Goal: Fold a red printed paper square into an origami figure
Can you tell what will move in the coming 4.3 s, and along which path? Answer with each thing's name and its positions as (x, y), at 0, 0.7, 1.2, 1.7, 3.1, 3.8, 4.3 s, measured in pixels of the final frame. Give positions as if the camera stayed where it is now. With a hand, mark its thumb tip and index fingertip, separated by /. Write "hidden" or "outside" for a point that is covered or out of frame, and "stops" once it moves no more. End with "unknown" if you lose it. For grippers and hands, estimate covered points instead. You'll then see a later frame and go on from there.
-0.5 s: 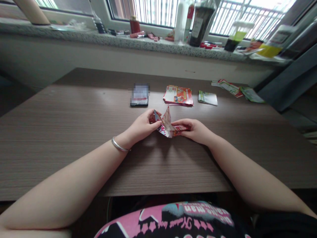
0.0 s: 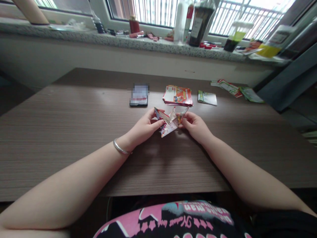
red printed origami paper: (170, 122) (172, 120) (171, 114) (176, 112) (176, 122) (176, 116) (167, 113)
left hand: (166, 122)/(166, 113) (169, 123)/(167, 107) (163, 116)/(156, 102) (164, 121)/(164, 115) (163, 123)/(164, 124) (162, 118)/(160, 117) (162, 118)/(151, 96)
right hand: (178, 119)/(176, 119) (176, 122)/(174, 119) (178, 119)/(178, 119) (182, 120)/(186, 117) (189, 115)/(189, 115) (192, 113)/(193, 113) (182, 118)/(184, 120)

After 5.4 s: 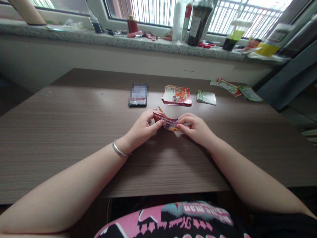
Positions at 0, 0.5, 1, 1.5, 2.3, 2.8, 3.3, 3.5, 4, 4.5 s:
left hand: (164, 122)/(165, 118) (164, 133)/(168, 134) (171, 151)/(170, 135) (172, 145)/(171, 136) (167, 139)/(172, 137) (169, 143)/(172, 142) (169, 143)/(173, 139) (168, 142)/(173, 139) (168, 142)/(173, 138) (163, 130)/(156, 106)
right hand: (177, 125)/(177, 127) (178, 128)/(177, 130) (176, 131)/(174, 132) (178, 131)/(177, 133) (175, 126)/(175, 127) (177, 128)/(175, 130) (176, 126)/(176, 127) (177, 125)/(176, 127) (176, 123)/(178, 124) (181, 119)/(184, 120)

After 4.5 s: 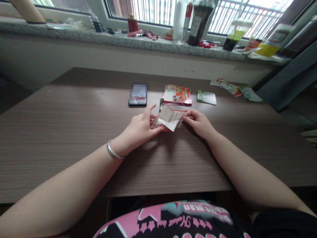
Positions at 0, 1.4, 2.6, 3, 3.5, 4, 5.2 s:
left hand: (163, 129)/(156, 105) (169, 125)/(159, 105) (168, 121)/(166, 120) (173, 124)/(170, 122) (173, 125)/(169, 125) (171, 125)/(167, 127) (169, 128)/(167, 108)
right hand: (182, 118)/(184, 119) (175, 125)/(174, 119) (178, 116)/(179, 119) (173, 121)/(177, 120) (171, 121)/(174, 120) (171, 122)/(174, 118) (177, 116)/(177, 116)

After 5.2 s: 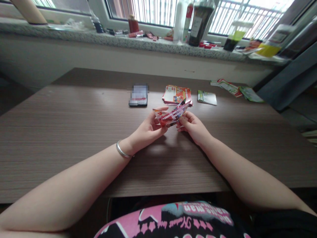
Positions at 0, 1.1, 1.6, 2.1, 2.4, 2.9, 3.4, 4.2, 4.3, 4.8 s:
left hand: (170, 129)/(168, 109) (169, 128)/(171, 124) (166, 119)/(165, 118) (165, 117)/(160, 116) (165, 117)/(153, 112) (169, 121)/(167, 119) (172, 126)/(170, 121) (172, 125)/(171, 125) stops
right hand: (178, 117)/(178, 116) (174, 124)/(173, 121) (182, 116)/(183, 117) (180, 117)/(184, 117) (180, 116)/(187, 118) (175, 120)/(177, 120) (170, 124)/(173, 121) (171, 123)/(171, 122) (172, 122)/(172, 122) (174, 120)/(175, 120)

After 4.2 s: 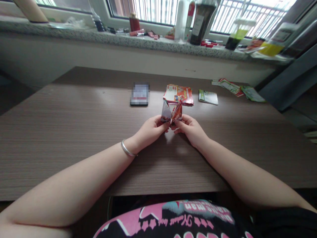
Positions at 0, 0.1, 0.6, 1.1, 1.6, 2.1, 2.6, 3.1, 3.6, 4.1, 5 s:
red printed origami paper: (172, 113) (172, 114) (172, 118) (172, 121) (172, 125) (171, 127) stops
right hand: (173, 122)/(173, 121) (174, 120)/(173, 121) (176, 119)/(177, 119) (175, 122)/(177, 120) (175, 123)/(177, 121) (174, 124)/(176, 122) (174, 124)/(176, 124) (174, 129)/(174, 129) (174, 126)/(175, 127) (172, 126)/(174, 127) (171, 125)/(173, 126)

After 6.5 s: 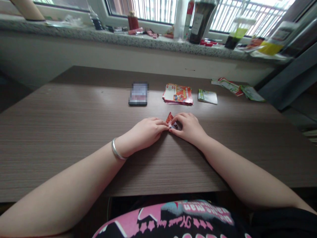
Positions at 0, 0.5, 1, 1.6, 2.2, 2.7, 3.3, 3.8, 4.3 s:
left hand: (161, 131)/(170, 131) (160, 133)/(172, 129) (164, 137)/(173, 128) (165, 136)/(171, 130) (162, 136)/(172, 131) (162, 136)/(172, 131) (161, 135)/(172, 132) (162, 134)/(173, 133) (164, 131)/(171, 127)
right hand: (169, 130)/(172, 125) (172, 129)/(173, 127) (180, 128)/(174, 128) (176, 133)/(168, 125) (176, 128)/(172, 119) (174, 128)/(175, 115) (177, 122)/(175, 112) (178, 120)/(176, 113) (174, 126)/(171, 122)

